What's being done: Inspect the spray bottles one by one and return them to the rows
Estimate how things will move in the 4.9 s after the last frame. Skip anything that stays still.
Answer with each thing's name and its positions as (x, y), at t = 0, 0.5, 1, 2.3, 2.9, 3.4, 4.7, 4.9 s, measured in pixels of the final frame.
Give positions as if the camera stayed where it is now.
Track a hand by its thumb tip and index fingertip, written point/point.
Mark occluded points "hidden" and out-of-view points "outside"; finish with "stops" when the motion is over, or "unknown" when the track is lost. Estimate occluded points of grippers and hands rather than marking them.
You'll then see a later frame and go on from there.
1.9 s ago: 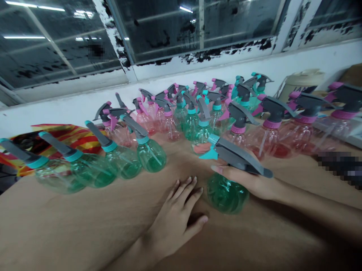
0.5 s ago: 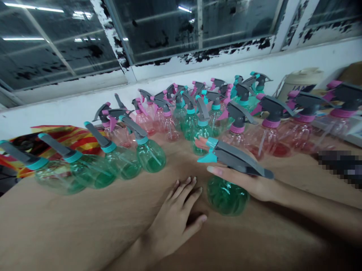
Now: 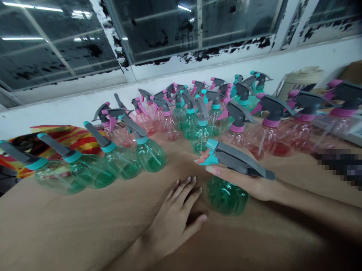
green spray bottle: (227, 181) (228, 182) (229, 182) (178, 153) (173, 143) stops
green spray bottle: (202, 131) (202, 131) (202, 131) (202, 131) (202, 131) (201, 132) (213, 161) (228, 177)
left hand: (204, 217)/(203, 189) (204, 217)/(203, 189) (204, 216)/(203, 189) (187, 221)/(186, 196) (187, 222)/(185, 196) (186, 220)/(185, 194) (184, 183)/(192, 172) (191, 170)/(203, 162)
right hand: (208, 171)/(202, 163) (208, 175)/(202, 162) (213, 191)/(210, 149) (170, 155)/(180, 147) (174, 150)/(181, 133) (194, 135)/(208, 126) (203, 163)/(221, 165) (220, 181)/(237, 184)

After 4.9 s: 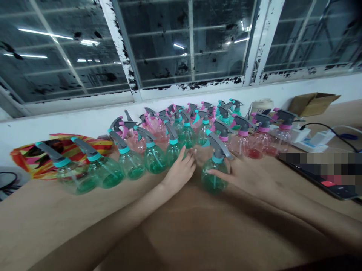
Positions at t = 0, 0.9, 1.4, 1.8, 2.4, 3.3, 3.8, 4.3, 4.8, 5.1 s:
green spray bottle: (215, 167) (222, 185) (227, 199) (241, 197) (218, 175) (211, 170) (211, 170) (216, 172) stops
left hand: (189, 169)/(198, 163) (198, 175)/(201, 162) (234, 240)/(217, 186) (232, 245)/(218, 188) (210, 224)/(205, 188) (202, 211)/(197, 183) stops

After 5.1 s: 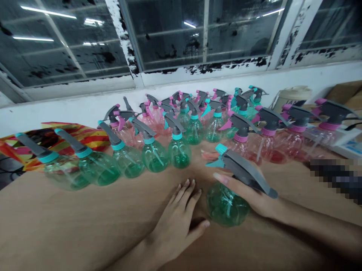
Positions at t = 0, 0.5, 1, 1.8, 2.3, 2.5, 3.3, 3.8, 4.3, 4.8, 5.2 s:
green spray bottle: (230, 190) (231, 190) (235, 196) (233, 196) (233, 196) (233, 196) (232, 191) (232, 191) (232, 191) (235, 194) (235, 193)
right hand: (215, 178)/(208, 159) (215, 177)/(210, 165) (218, 184)/(211, 177) (217, 190)/(204, 166) (216, 187)/(206, 173) (214, 186)/(207, 175) (216, 182)/(213, 153) (214, 181)/(206, 164) (215, 179)/(207, 165) (216, 181)/(213, 179) (223, 192)/(218, 151)

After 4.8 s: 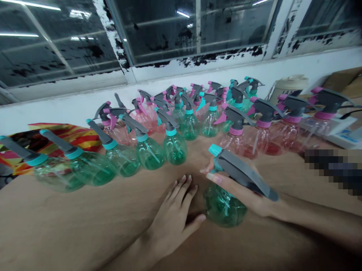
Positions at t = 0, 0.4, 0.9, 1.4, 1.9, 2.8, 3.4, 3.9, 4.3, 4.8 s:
green spray bottle: (227, 189) (227, 189) (227, 196) (212, 168) (201, 143) (200, 138) stops
pink spray bottle: (234, 139) (234, 139) (234, 139) (234, 139) (234, 139) (229, 141) (231, 140) (239, 147) (234, 207) (241, 223)
left hand: (203, 216)/(197, 186) (203, 216)/(197, 186) (204, 216)/(197, 186) (205, 215)/(197, 187) (205, 216)/(197, 189) (204, 216)/(197, 189) (205, 215)/(196, 188) (203, 213)/(196, 187) (223, 242)/(206, 185) outside/(228, 193)
right hand: (209, 177)/(206, 175) (215, 188)/(210, 146) (219, 203)/(221, 155) (211, 176)/(215, 157) (195, 144)/(206, 134) (216, 149)/(218, 135) (220, 153)/(241, 129) (228, 158)/(246, 140) (229, 236)/(244, 203) (228, 234)/(211, 177)

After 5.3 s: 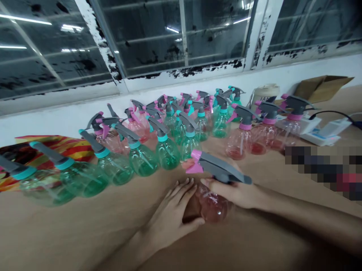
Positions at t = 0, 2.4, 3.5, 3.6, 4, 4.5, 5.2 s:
left hand: (202, 220)/(198, 188) (197, 207)/(194, 186) stops
right hand: (208, 181)/(210, 182) (203, 187)/(190, 173) (200, 185)/(198, 183) (200, 186)/(196, 181) (199, 185)/(196, 182) (200, 186)/(191, 173) (199, 182)/(205, 189)

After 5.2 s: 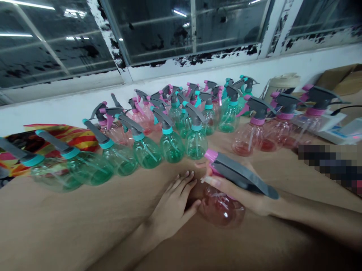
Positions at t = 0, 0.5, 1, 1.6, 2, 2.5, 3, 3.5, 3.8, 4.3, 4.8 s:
pink spray bottle: (224, 193) (223, 190) (223, 190) (222, 190) (224, 192) (222, 190) (222, 190) (222, 190) (223, 190) (224, 195) (225, 201)
right hand: (205, 179)/(211, 186) (206, 185)/(198, 155) (206, 184)/(199, 157) (207, 182)/(201, 174) (205, 181)/(211, 186) (208, 182)/(205, 141) (207, 181)/(204, 178) (210, 181)/(209, 181) (206, 180)/(201, 175) (207, 187)/(198, 170) (213, 202)/(212, 166)

